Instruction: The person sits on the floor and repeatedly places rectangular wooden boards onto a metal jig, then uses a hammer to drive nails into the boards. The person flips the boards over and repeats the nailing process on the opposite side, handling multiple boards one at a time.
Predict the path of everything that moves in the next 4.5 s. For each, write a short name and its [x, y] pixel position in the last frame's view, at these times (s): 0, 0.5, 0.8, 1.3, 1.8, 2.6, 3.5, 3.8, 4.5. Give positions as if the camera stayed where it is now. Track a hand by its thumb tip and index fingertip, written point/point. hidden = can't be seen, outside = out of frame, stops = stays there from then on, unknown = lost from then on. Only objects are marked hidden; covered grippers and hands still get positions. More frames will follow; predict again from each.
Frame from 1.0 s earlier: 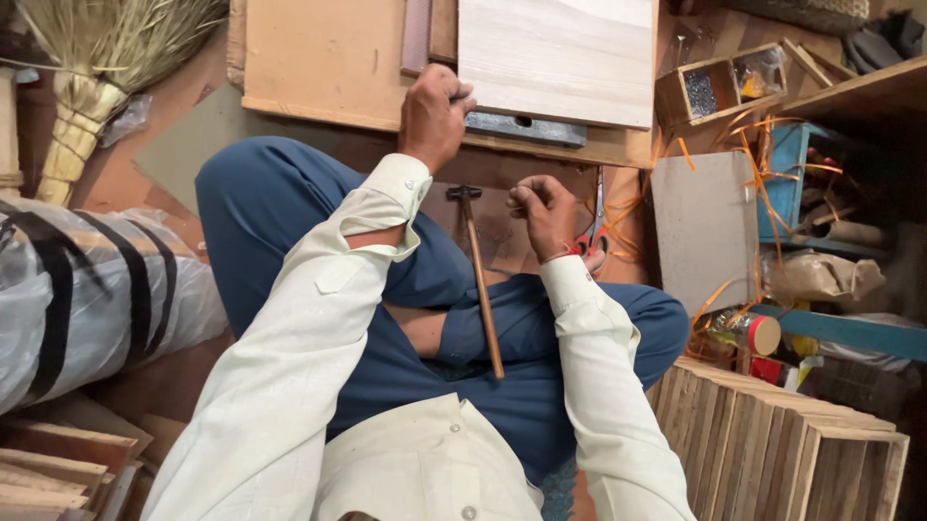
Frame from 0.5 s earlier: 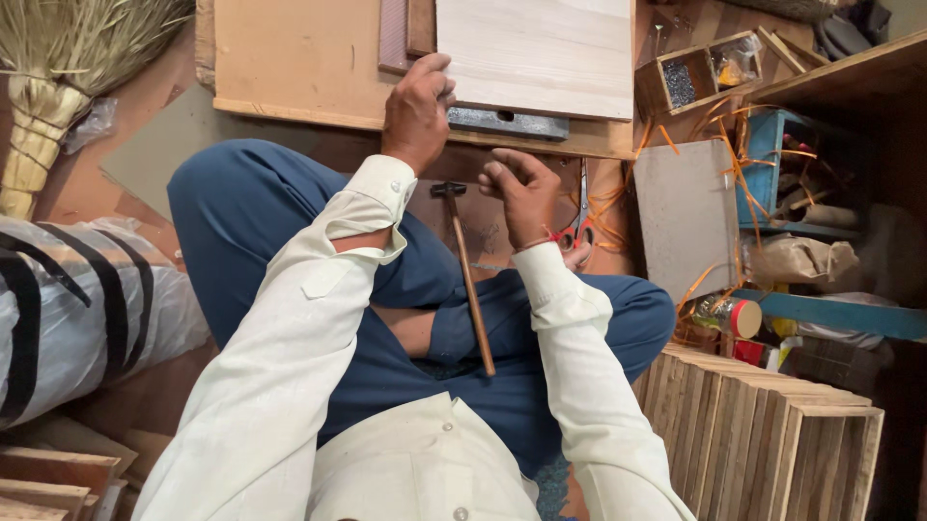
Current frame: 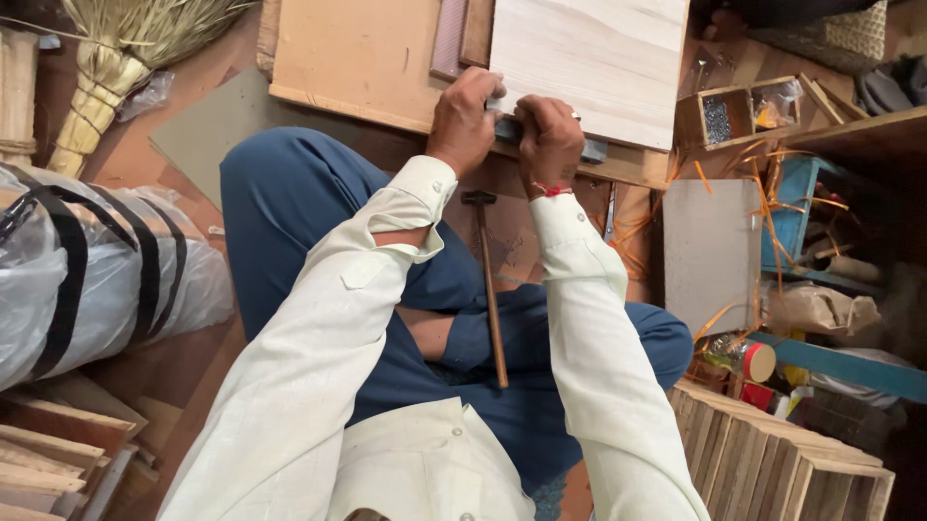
small hammer with wooden handle: [490, 282] [490, 282] [490, 282] [492, 283] [554, 208] [542, 195] [582, 177] [558, 178] [606, 185]
left hand: [495, 111]/[499, 87] [494, 110]/[502, 95] [504, 111]/[505, 109] [506, 116]/[507, 111] [506, 117]/[505, 110] [507, 114]/[506, 106] [492, 91]/[482, 83] stops
right hand: [524, 111]/[523, 105] [524, 112]/[521, 102] [522, 126]/[517, 99] [486, 280]/[494, 254] [539, 263]/[534, 253] [534, 251]/[544, 229] [554, 254]/[568, 234] [540, 254]/[551, 234] [563, 257]/[585, 240]

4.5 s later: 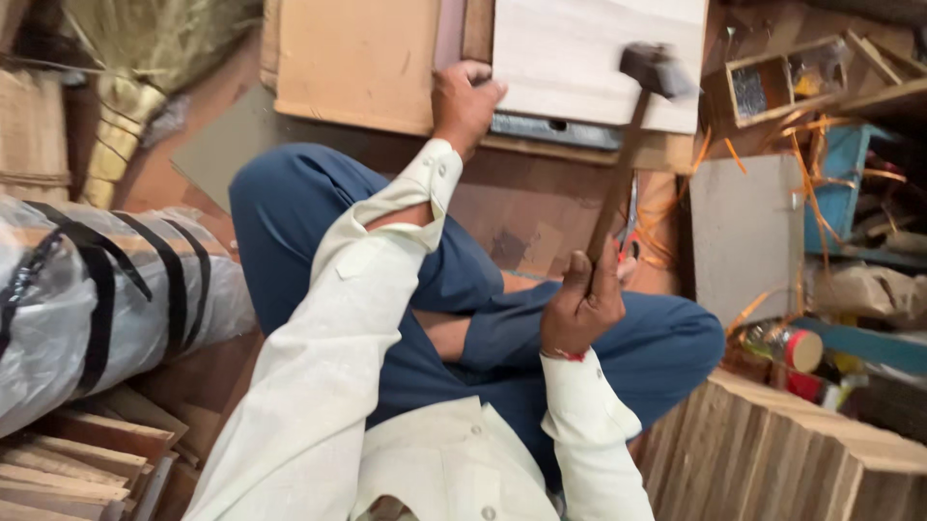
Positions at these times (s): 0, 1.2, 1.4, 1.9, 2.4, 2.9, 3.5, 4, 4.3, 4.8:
small hammer with wooden handle: [620, 177] [532, 297] stops
pale rectangular wooden board: [598, 54] [620, 44] [609, 61] [592, 61] [596, 64] [585, 77] [575, 85] [570, 87] [558, 85] [541, 79]
left hand: [503, 82]/[494, 76] [481, 60]/[488, 56] [470, 51]/[490, 53] [559, 139]/[565, 128] [557, 145]/[562, 135] [558, 143]/[564, 138] [564, 148]/[566, 144] [553, 151]/[557, 148] [558, 151]/[557, 144] [561, 148]/[554, 135]
right hand: [582, 250]/[605, 231] [701, 172]/[683, 156] [692, 179]/[676, 159] [662, 183]/[636, 153] [659, 185]/[639, 155] [662, 195]/[638, 166] [613, 192]/[610, 164] [618, 190]/[606, 167] [621, 181]/[625, 161] [636, 169]/[633, 171]

